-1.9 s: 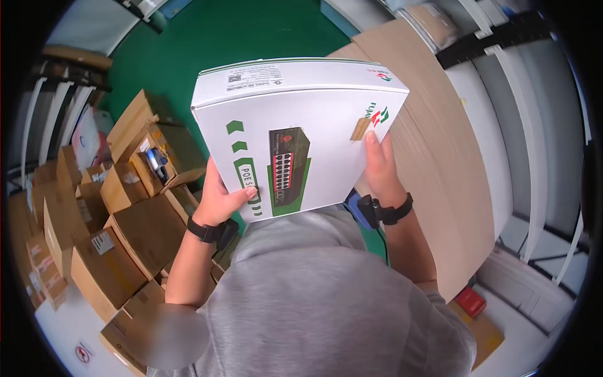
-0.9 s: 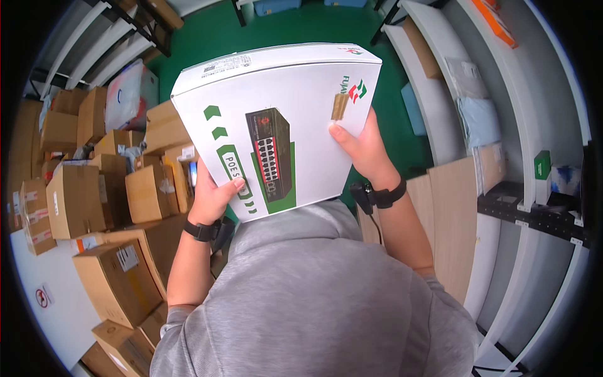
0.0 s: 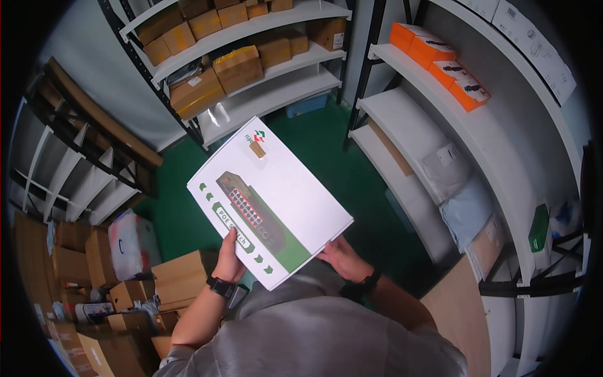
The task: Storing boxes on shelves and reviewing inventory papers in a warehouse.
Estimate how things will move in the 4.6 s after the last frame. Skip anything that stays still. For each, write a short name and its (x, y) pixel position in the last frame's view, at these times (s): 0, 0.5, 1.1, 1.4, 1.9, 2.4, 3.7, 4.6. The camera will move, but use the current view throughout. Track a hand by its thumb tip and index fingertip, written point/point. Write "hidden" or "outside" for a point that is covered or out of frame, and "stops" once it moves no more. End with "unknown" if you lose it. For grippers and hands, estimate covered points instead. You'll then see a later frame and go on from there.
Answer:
white POE switch box: (267, 203) (298, 137) (321, 102) (316, 93) (317, 57) (320, 36) (330, 34) (331, 57)
left hand: (233, 228)/(248, 220) (263, 161)/(275, 162) (238, 126)/(248, 120) (227, 124)/(236, 117) (232, 94)/(236, 94) (249, 66)/(253, 68) (271, 34)/(274, 36) (253, 57)/(254, 58)
right hand: (323, 243)/(317, 225) (337, 164)/(327, 159) (336, 117)/(337, 121) (332, 97)/(332, 103) (326, 58)/(333, 63) (323, 42)/(335, 41) (326, 37)/(338, 35) (318, 61)/(320, 64)

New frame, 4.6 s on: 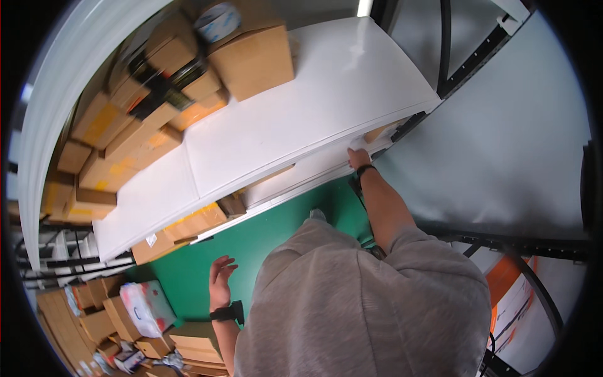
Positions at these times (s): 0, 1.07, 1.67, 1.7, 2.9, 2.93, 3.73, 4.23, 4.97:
left hand: (226, 269)/(227, 259) outside outside outside outside outside outside outside outside
right hand: (346, 153)/(349, 155) (238, 274)/(243, 270) (210, 303)/(212, 299) (209, 306)/(211, 302) (228, 367)/(226, 362) (228, 369)/(226, 364) outside outside outside

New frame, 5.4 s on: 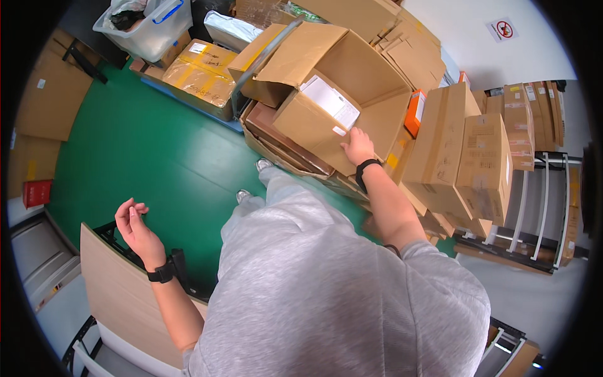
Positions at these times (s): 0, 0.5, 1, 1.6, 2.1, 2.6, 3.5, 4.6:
stack of white papers: (330, 104) (330, 104) (330, 104) (320, 112) (319, 110) (321, 108) (331, 104) (329, 46)
left hand: (130, 210)/(132, 200) (148, 190)/(151, 183) (196, 159)/(197, 157) (220, 165)/(222, 167) (224, 154)/(226, 155) (221, 138)/(223, 138) (161, 179)/(166, 175) (220, 114)/(273, 93)
right hand: (345, 145)/(352, 134) (347, 149)/(353, 138) (338, 114)/(345, 109) (329, 100)/(339, 91) (327, 103)/(338, 97) (333, 111)/(336, 105) (345, 118)/(342, 111) (409, 85)/(395, 65)

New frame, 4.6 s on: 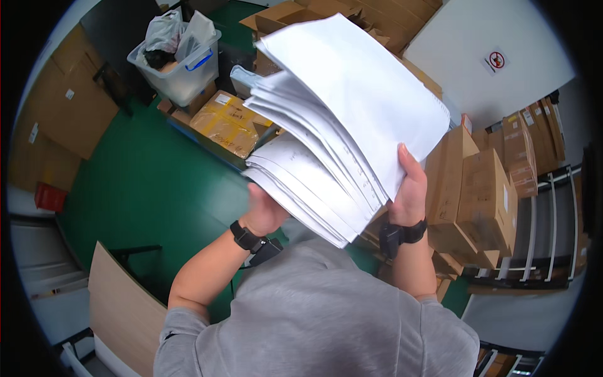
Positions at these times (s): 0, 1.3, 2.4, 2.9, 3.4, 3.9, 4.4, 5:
stack of white papers: (339, 127) (377, 137) (369, 136) (377, 137) (372, 132) (379, 133) (394, 116) (388, 110)
left hand: (256, 175)/(296, 159) (356, 111)/(355, 104) (349, 79)/(352, 89) (351, 91)/(356, 100) (357, 92)/(361, 99) (358, 96)/(361, 100) (356, 96)/(363, 106) (361, 95)/(370, 100)
right hand: (401, 148)/(391, 131) (427, 178)/(422, 170) (423, 189)/(421, 186) (419, 169)/(419, 166) (408, 169)/(413, 165) (408, 157)/(413, 153) (439, 96)/(439, 89) (435, 104)/(433, 100)

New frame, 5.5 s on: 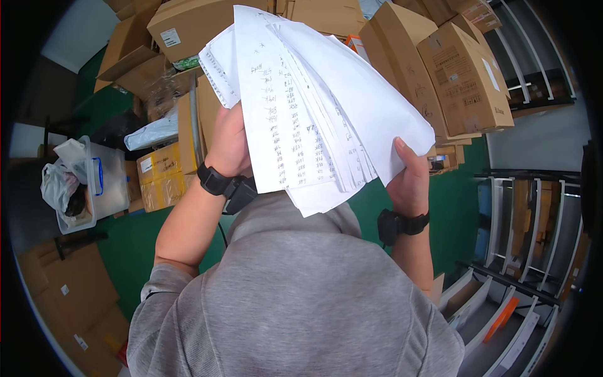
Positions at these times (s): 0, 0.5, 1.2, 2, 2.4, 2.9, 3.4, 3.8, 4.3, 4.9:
stack of white papers: (316, 111) (312, 116) (305, 104) (293, 123) (293, 123) (291, 135) (287, 150) (307, 155) (291, 150) (297, 143)
large cardboard carton with flaps and yellow tape: (278, 123) (278, 123) (278, 123) (278, 123) (283, 119) (282, 132) (285, 144) (302, 142) (286, 142) (287, 138)
left hand: (254, 98)/(271, 82) (260, 102)/(276, 99) (268, 87)/(277, 91) (199, 169)/(190, 177) (215, 165)/(214, 170) (220, 170)/(217, 173) (235, 180)/(229, 172) (249, 176)/(245, 157) (213, 178)/(215, 144) (200, 172)/(198, 143)
right hand: (399, 141)/(398, 116) (366, 149)/(373, 125) (329, 122)/(331, 115) (368, 158)/(363, 167) (352, 149)/(339, 159) (344, 166)/(338, 168) (354, 188)/(345, 186) (356, 188)/(350, 184) (335, 191)/(333, 189) (344, 174)/(335, 178)

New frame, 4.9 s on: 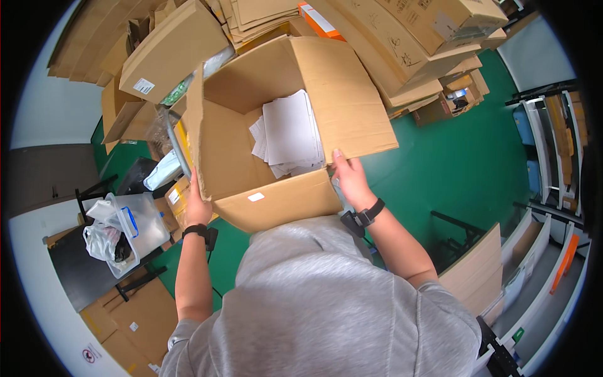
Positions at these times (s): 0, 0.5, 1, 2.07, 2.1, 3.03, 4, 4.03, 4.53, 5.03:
large cardboard carton with flaps and yellow tape: (278, 132) (254, 142) (278, 142) (280, 158) (281, 158) (276, 131) (280, 131) (279, 131) (276, 122) (276, 118)
left hand: (206, 193)/(194, 168) (211, 192)/(196, 165) (257, 190)/(245, 157) (234, 220)/(211, 191) (235, 220)/(210, 191) (232, 171)/(216, 165) (234, 185)/(221, 175) (233, 184)/(220, 175) stops
right hand: (336, 150)/(331, 156) (314, 166)/(317, 137) (335, 169)/(336, 151) (357, 180)/(371, 165) (360, 178)/(372, 162) (352, 163)/(361, 148) (323, 54)/(325, 62) (323, 53)/(324, 62) (317, 55)/(309, 57) (313, 50)/(308, 46)

